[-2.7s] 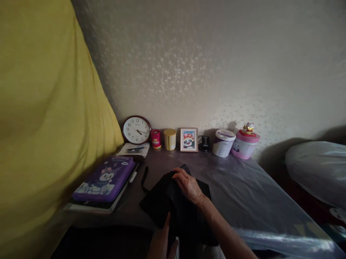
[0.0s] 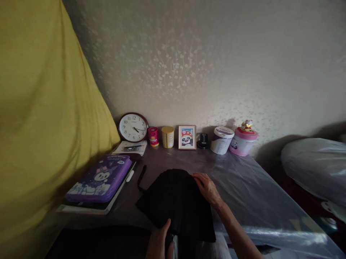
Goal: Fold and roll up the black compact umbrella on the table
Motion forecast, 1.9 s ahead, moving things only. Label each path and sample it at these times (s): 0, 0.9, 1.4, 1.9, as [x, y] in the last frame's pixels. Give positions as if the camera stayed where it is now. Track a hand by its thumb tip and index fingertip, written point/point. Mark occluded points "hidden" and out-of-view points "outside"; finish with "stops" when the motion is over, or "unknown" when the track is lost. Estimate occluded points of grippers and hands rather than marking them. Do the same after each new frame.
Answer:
right hand: [196, 178]/[191, 176] [208, 206]/[203, 208] [192, 184]/[188, 183] [171, 184]/[167, 184]

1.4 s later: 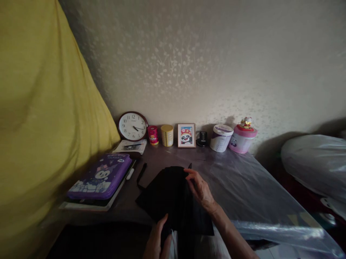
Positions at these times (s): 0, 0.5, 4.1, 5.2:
black compact umbrella: [174, 199] [172, 199] hidden [184, 201]
right hand: [190, 181]/[187, 180] [170, 181]/[166, 181] [217, 195]/[215, 194] [179, 177]/[175, 177]

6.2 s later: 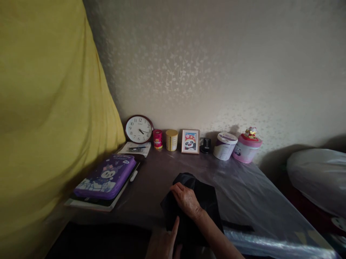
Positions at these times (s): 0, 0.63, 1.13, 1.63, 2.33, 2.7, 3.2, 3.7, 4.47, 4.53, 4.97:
left hand: [177, 241]/[177, 220] [175, 242]/[176, 220] [175, 242]/[173, 220] [173, 240]/[170, 219] [172, 239]/[170, 219] [172, 239]/[170, 219] [174, 241]/[170, 219] [172, 243]/[165, 215] [172, 242]/[176, 220] [172, 242]/[176, 220] unknown
right hand: [173, 190]/[170, 190] [181, 181]/[178, 182] [181, 186]/[177, 187] [194, 178]/[190, 176] [221, 214]/[211, 212] [213, 202]/[208, 203] [182, 186]/[177, 186] [175, 188]/[172, 188] [181, 194]/[177, 193] [183, 194]/[179, 194] [186, 182]/[182, 179]

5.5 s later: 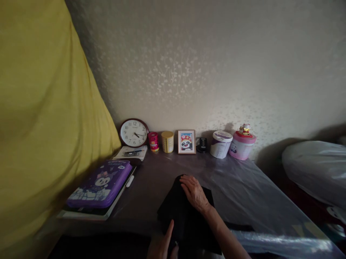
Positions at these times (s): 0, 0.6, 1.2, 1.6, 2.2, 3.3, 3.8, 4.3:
right hand: [183, 184]/[179, 181] [213, 200]/[206, 196] [215, 216]/[207, 217] [198, 195]/[192, 195] [173, 190]/[169, 190] [181, 198]/[176, 196] [179, 188]/[175, 185] [187, 183]/[183, 181]

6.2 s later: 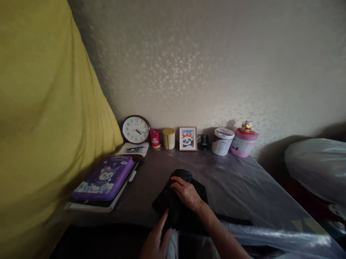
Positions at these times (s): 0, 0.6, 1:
right hand: [174, 188]/[170, 188] [169, 188]/[166, 189] [177, 195]/[173, 193]

